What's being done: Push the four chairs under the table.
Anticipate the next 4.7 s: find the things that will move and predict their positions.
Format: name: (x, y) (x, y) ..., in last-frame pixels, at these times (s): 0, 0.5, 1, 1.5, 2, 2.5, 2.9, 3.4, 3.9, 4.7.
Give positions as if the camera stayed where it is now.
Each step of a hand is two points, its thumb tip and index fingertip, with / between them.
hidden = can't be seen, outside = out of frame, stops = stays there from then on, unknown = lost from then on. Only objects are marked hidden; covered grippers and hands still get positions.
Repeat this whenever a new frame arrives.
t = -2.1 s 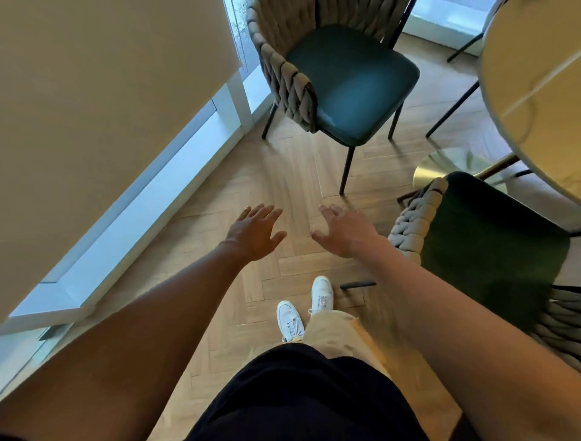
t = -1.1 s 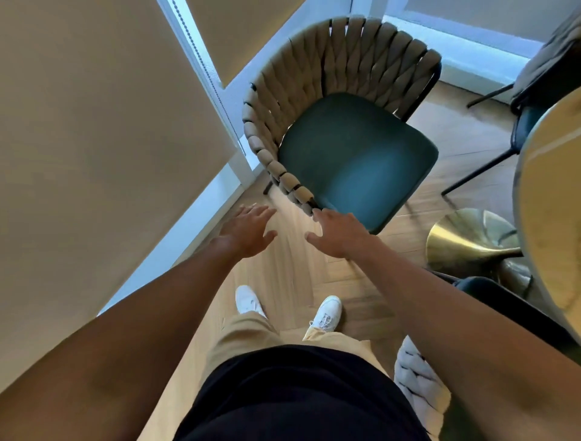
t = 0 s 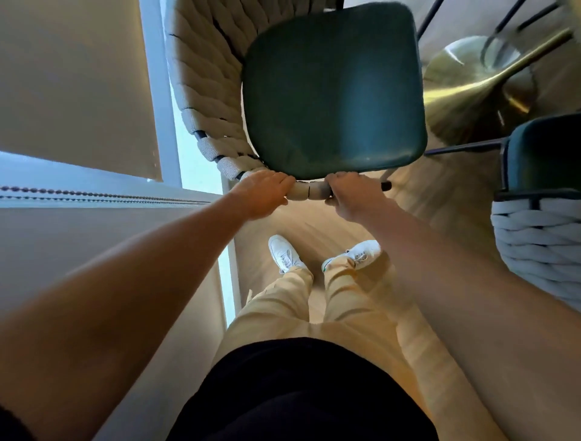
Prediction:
green chair with woven back: (313, 95) (344, 80) (362, 68) (364, 67) (373, 65) (368, 70) (368, 70) (364, 80) (367, 72) (367, 67)
left hand: (286, 203)/(291, 181) (343, 182)/(346, 161) (372, 176)/(376, 154) (332, 173)/(361, 149) (320, 153)/(357, 135) (315, 155)/(351, 137) (319, 153)/(353, 136) (304, 173)/(339, 158) (314, 164)/(352, 147) (351, 174)/(354, 148)
right hand: (328, 199)/(330, 186) (386, 176)/(387, 160) (419, 164)/(415, 149) (412, 152)/(424, 160) (397, 145)/(408, 155) (385, 149)/(397, 163) (386, 148)/(401, 159) (377, 168)/(393, 177) (388, 157)/(404, 168) (400, 154)/(386, 171)

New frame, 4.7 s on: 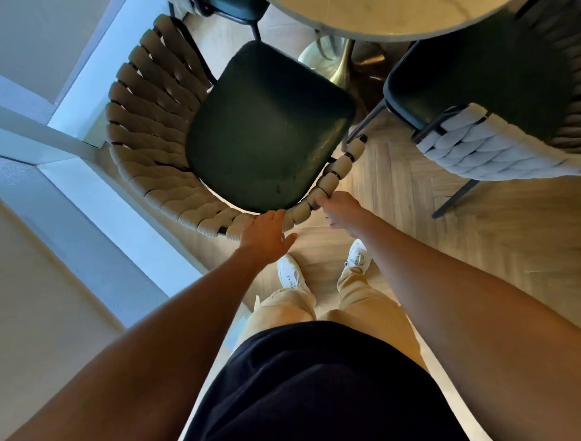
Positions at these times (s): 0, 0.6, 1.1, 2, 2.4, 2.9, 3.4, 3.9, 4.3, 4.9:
green chair with woven back: (499, 82) (499, 82) outside (556, 78) (542, 85) (534, 84) (526, 82) stops
left hand: (298, 231)/(285, 210) (364, 193)/(353, 179) (470, 152)/(467, 126) (525, 144)/(511, 128) (527, 151)/(513, 135) (533, 154)/(522, 132) (544, 141)/(527, 134) outside outside outside
right hand: (315, 194)/(318, 209) (411, 192)/(417, 179) (534, 143)/(538, 121) (562, 162)/(557, 143) (562, 170)/(558, 151) (559, 167)/(558, 145) outside outside outside outside

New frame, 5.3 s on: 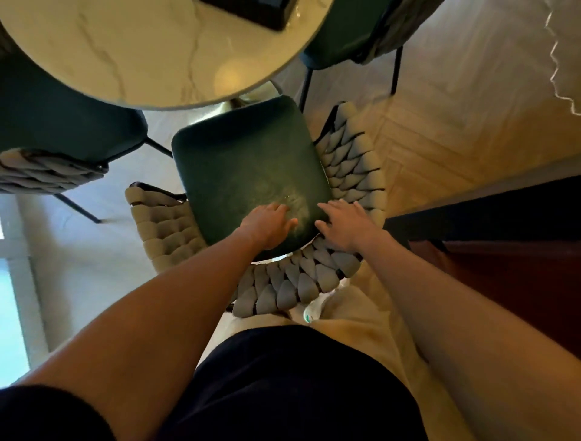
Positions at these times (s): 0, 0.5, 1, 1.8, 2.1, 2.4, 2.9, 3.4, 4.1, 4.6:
green chair with woven back: (363, 25) (363, 25) (363, 25) (363, 25) (363, 25) (363, 25) (363, 25) (363, 25) outside outside
left hand: (295, 220)/(285, 209) (312, 206)/(295, 200) (291, 210)/(268, 202) (299, 123)/(279, 131) (297, 98)/(279, 107) (310, 92)/(291, 102) (339, 70)/(320, 79) (376, 26)/(355, 32) outside outside
right hand: (317, 219)/(320, 201) (327, 187)/(318, 171) (314, 197)/(299, 178) (307, 115)/(289, 109) (314, 93)/(295, 93) (326, 81)/(307, 83) (349, 59)/(332, 56) (388, 2)/outside outside outside

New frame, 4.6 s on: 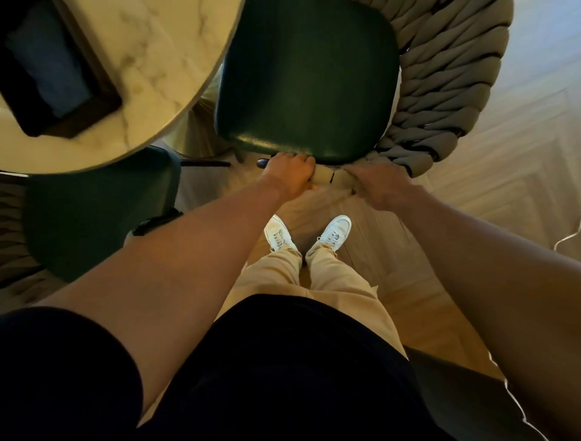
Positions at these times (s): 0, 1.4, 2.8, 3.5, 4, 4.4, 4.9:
green chair with woven back: (336, 80) (310, 77) stops
left hand: (312, 181)/(307, 163) (375, 187)/(375, 160) outside outside outside outside outside
right hand: (359, 184)/(342, 165) (396, 185)/(400, 161) outside outside outside outside outside

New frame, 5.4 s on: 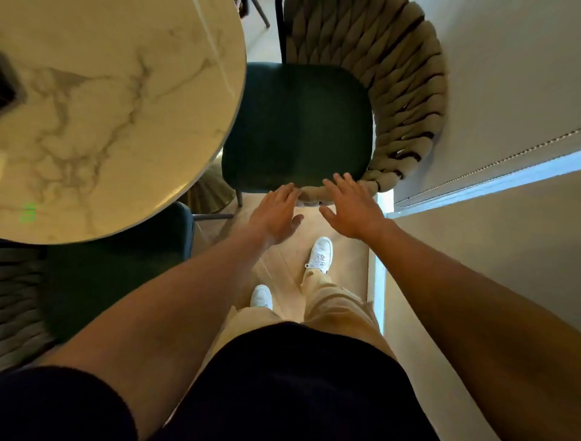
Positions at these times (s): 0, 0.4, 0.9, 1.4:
green chair with woven back: (320, 120) (316, 121) (314, 135) (311, 136)
left hand: (303, 214)/(299, 187) (323, 202)/(315, 188) (315, 219)/(309, 205) (311, 221)/(305, 207)
right hand: (321, 205)/(327, 179) (345, 201)/(343, 189) (341, 221)/(336, 207) (338, 223)/(332, 210)

